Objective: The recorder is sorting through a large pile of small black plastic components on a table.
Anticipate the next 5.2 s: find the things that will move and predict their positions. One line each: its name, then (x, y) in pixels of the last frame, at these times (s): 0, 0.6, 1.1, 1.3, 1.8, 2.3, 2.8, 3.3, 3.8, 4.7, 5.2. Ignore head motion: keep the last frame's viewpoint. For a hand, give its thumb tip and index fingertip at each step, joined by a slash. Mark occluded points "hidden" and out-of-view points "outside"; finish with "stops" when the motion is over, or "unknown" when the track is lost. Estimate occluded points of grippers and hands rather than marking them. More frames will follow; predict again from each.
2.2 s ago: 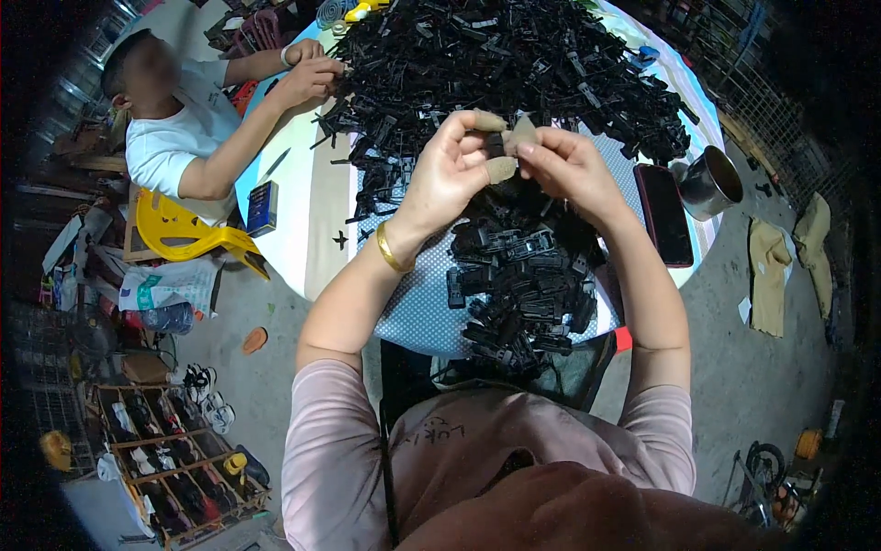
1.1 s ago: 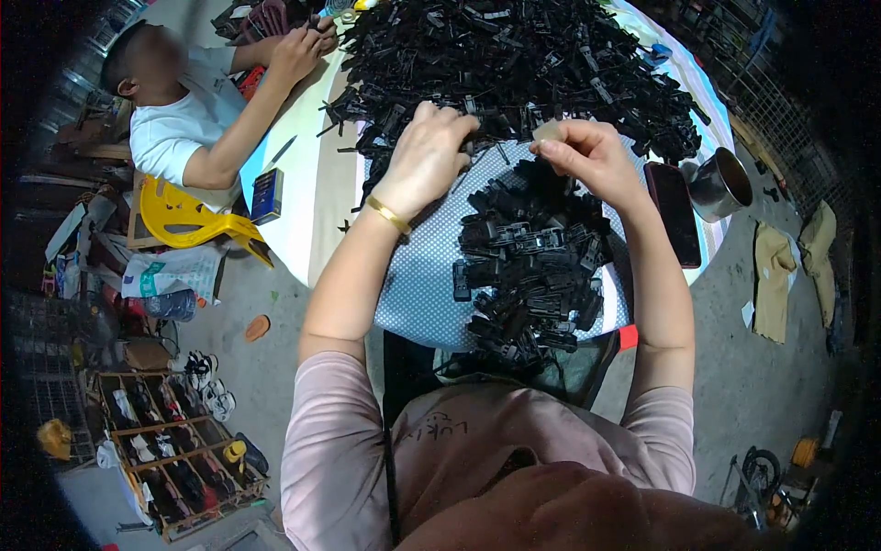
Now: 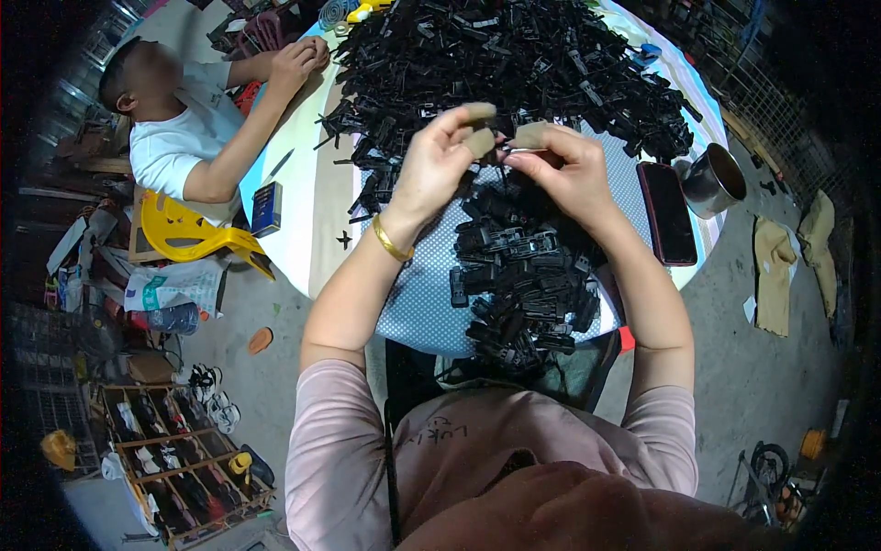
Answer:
small black plastic clip: (486, 142) (497, 141) (489, 151) (498, 146) (496, 150) (527, 146) (518, 158) (508, 140) (510, 149) hidden hidden
left hand: (487, 135)/(489, 108) (509, 161)/(508, 122) (509, 158)/(502, 133) (511, 161)/(505, 137) (508, 162)/(503, 138) (498, 210)/(513, 126) (516, 173)/(516, 166) (507, 160)/(501, 129) (512, 163)/(507, 132) (485, 135)/(490, 125) (490, 148)/(493, 128)
right hand: (512, 160)/(513, 140) (518, 143)/(506, 149) (512, 148)/(511, 169) (517, 151)/(513, 168) (515, 151)/(505, 159) (538, 153)/(529, 137) (529, 165)/(518, 144) (520, 148)/(520, 152) (529, 147)/(531, 150) (508, 172)/(517, 148) (529, 157)/(527, 150)

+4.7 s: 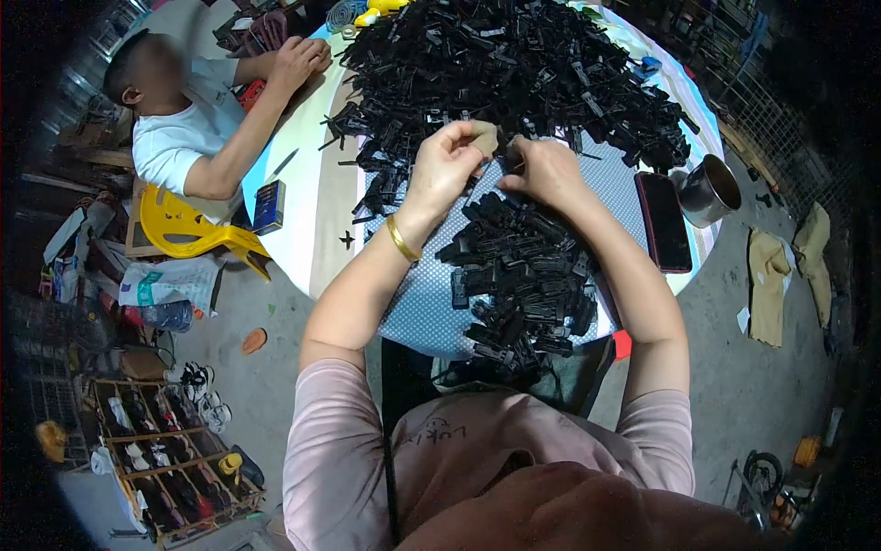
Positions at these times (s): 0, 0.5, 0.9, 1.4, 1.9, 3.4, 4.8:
small black plastic clip: hidden hidden (496, 135) (498, 141) (498, 155) (513, 148) hidden
left hand: (491, 141)/(496, 132) (495, 154)/(498, 135) (501, 155)/(506, 120) (512, 166)/(505, 121) (512, 167)/(515, 142) (510, 170)/(503, 148) (474, 160)/(479, 149)
right hand: (511, 179)/(520, 156) (532, 165)/(530, 158) (518, 180)/(517, 169) (524, 149)/(513, 148) (517, 160)/(517, 181) (531, 147)/(525, 143) (538, 137)/(536, 141)

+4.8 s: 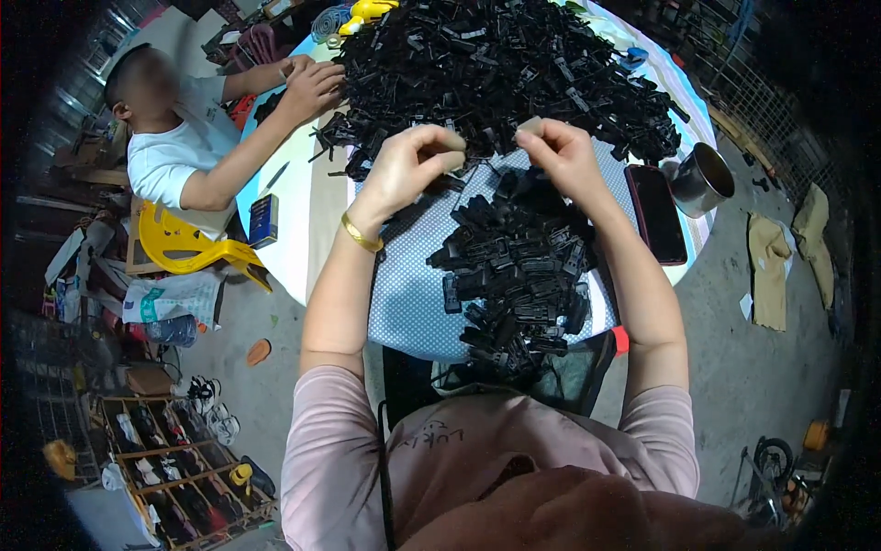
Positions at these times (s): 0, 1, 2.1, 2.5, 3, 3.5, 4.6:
small black plastic clip: hidden (486, 148) (475, 164) (452, 129) (495, 152) (485, 149) hidden
left hand: (458, 164)/(463, 152) (480, 151)/(484, 127) (487, 163)/(483, 147) (444, 118)/(454, 105) (484, 150)/(491, 119) (500, 170)/(497, 131) (528, 223)/(543, 198)
right hand: (521, 136)/(520, 140) (498, 174)/(500, 161) (500, 159)/(502, 175) (503, 159)/(505, 143) (506, 165)/(508, 148) (509, 152)/(507, 165) (584, 151)/(586, 145)

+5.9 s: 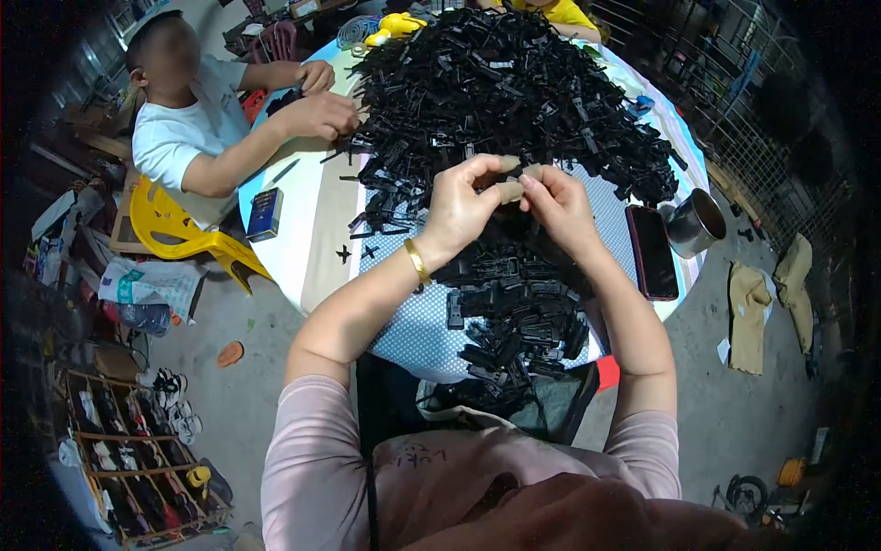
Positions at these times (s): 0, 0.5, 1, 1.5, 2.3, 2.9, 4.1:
small black plastic clip: (504, 176) (495, 141) (523, 174) (506, 173) (507, 179) (504, 176) hidden
left hand: (514, 187)/(514, 166) (498, 149)/(498, 137) (516, 181)/(525, 154) (518, 189)/(514, 159) (523, 193)/(515, 168) (528, 188)/(521, 168) (507, 213)/(524, 192)
right hand: (523, 178)/(519, 188) (534, 173)/(535, 164) (528, 185)/(533, 169) (527, 175)/(527, 196) (529, 186)/(519, 192) (529, 179)/(516, 182) (508, 182)/(518, 173)

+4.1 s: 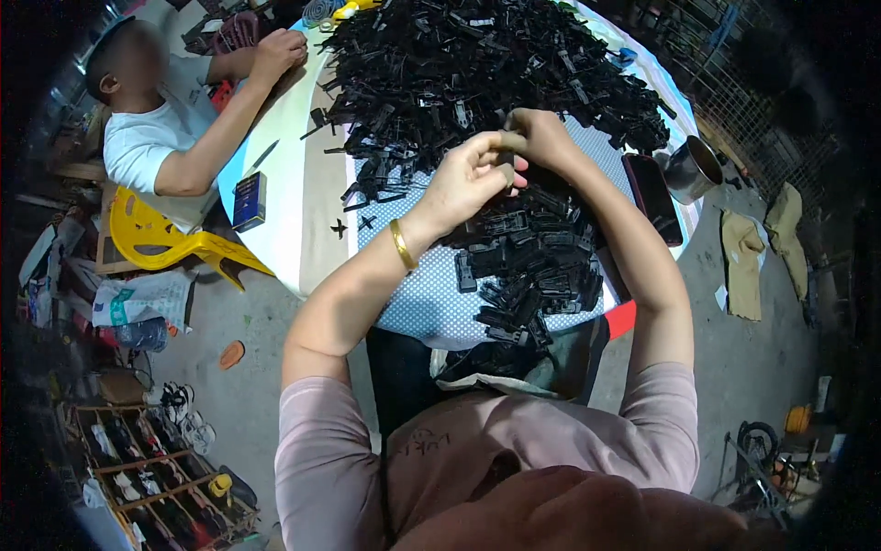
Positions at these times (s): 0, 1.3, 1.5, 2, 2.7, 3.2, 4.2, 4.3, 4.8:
small black plastic clip: (502, 160) (487, 132) (486, 137) (482, 147) (525, 153) (518, 171) (493, 149) (496, 145) hidden
left hand: (511, 168)/(525, 146) (504, 151)/(493, 110) (506, 153)/(500, 124) (509, 157)/(501, 131) (505, 174)/(517, 151) (505, 171)/(512, 169) (498, 154)/(496, 131) (506, 157)/(503, 131) (535, 219)/(545, 197)
right hand: (503, 139)/(511, 129) (527, 119)/(508, 128) (515, 137)/(506, 147) (506, 144)/(503, 161) (541, 148)/(534, 139) (529, 173)/(528, 162) (511, 150)/(512, 165) (525, 137)/(524, 147) (544, 158)/(530, 147)

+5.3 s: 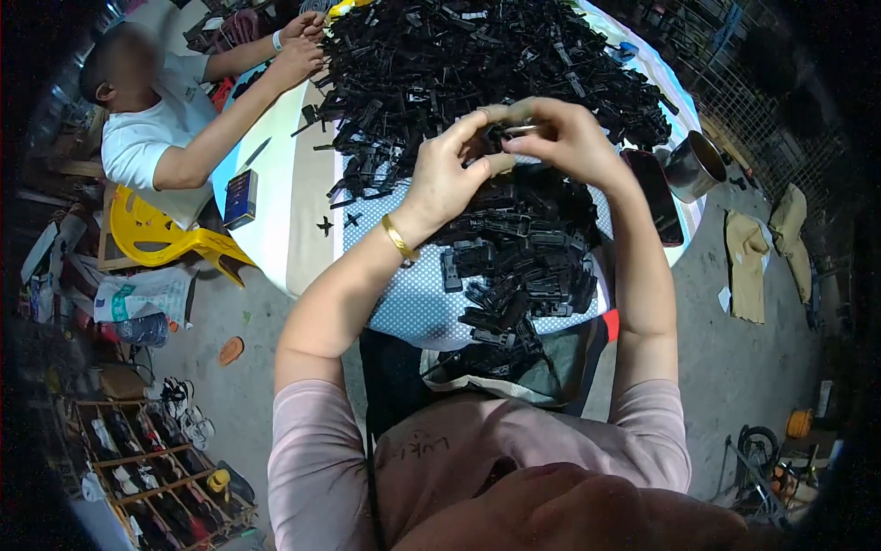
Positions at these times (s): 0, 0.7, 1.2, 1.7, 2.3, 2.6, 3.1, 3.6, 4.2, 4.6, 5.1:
small black plastic clip: hidden hidden (484, 125) (478, 127) (486, 132) (508, 125) (507, 145) (487, 128) hidden hidden hidden
left hand: (506, 164)/(499, 110) (515, 195)/(522, 160) (506, 158)/(489, 103) (491, 144)/(484, 107) (494, 152)/(481, 101) (499, 161)/(485, 104) (498, 162)/(497, 153) (492, 151)/(486, 116) (535, 215)/(531, 160) (511, 172)/(514, 149) (458, 115)/(464, 89)
right hand: (519, 138)/(523, 120) (542, 117)/(545, 104) (498, 134)/(498, 122) (501, 127)/(485, 126) (499, 136)/(499, 122) (521, 131)/(520, 117) (515, 147)/(508, 138) (503, 133)/(504, 144) (574, 106)/(574, 99) (566, 120)/(575, 116) (523, 120)/(524, 121)

